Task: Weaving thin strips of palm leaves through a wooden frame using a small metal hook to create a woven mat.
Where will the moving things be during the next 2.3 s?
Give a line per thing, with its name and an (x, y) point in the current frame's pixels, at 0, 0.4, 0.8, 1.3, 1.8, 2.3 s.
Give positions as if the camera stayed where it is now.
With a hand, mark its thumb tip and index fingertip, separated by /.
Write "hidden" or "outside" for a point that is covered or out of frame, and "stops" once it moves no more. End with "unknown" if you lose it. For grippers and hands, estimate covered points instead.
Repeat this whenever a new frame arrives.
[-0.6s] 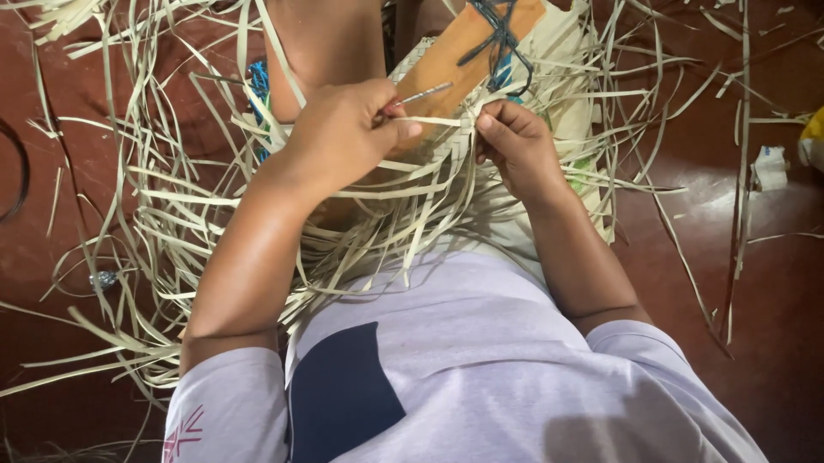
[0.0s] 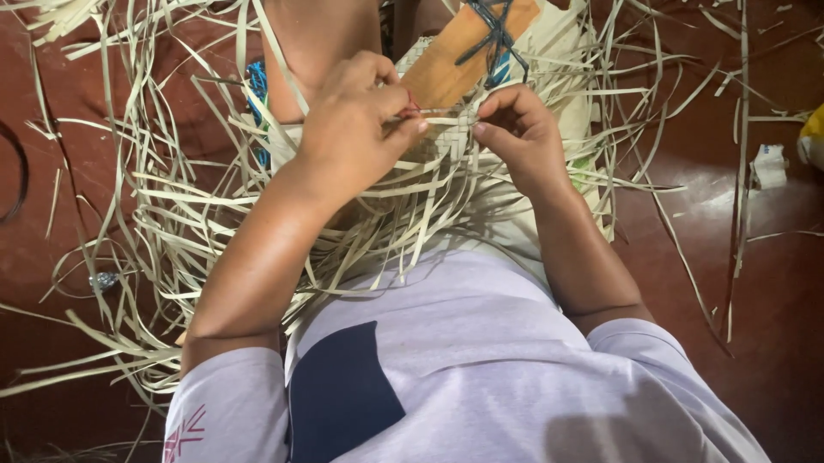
small metal hook with red handle: (425, 111) (427, 90) (423, 111) (438, 104) (428, 100) (430, 117)
thin palm leaf strip: (447, 121) (448, 121) (464, 123) (477, 116) (486, 104) (543, 109)
left hand: (417, 123)/(408, 115) (415, 104)/(410, 75) (418, 113)/(417, 71) (430, 107)/(419, 55) (425, 105)/(411, 51) (416, 120)/(421, 80)
right hand: (481, 133)/(489, 112) (480, 133)/(480, 122) (496, 130)/(502, 122) (497, 113)/(498, 106) (504, 106)/(505, 90) (628, 58)/(593, 66)

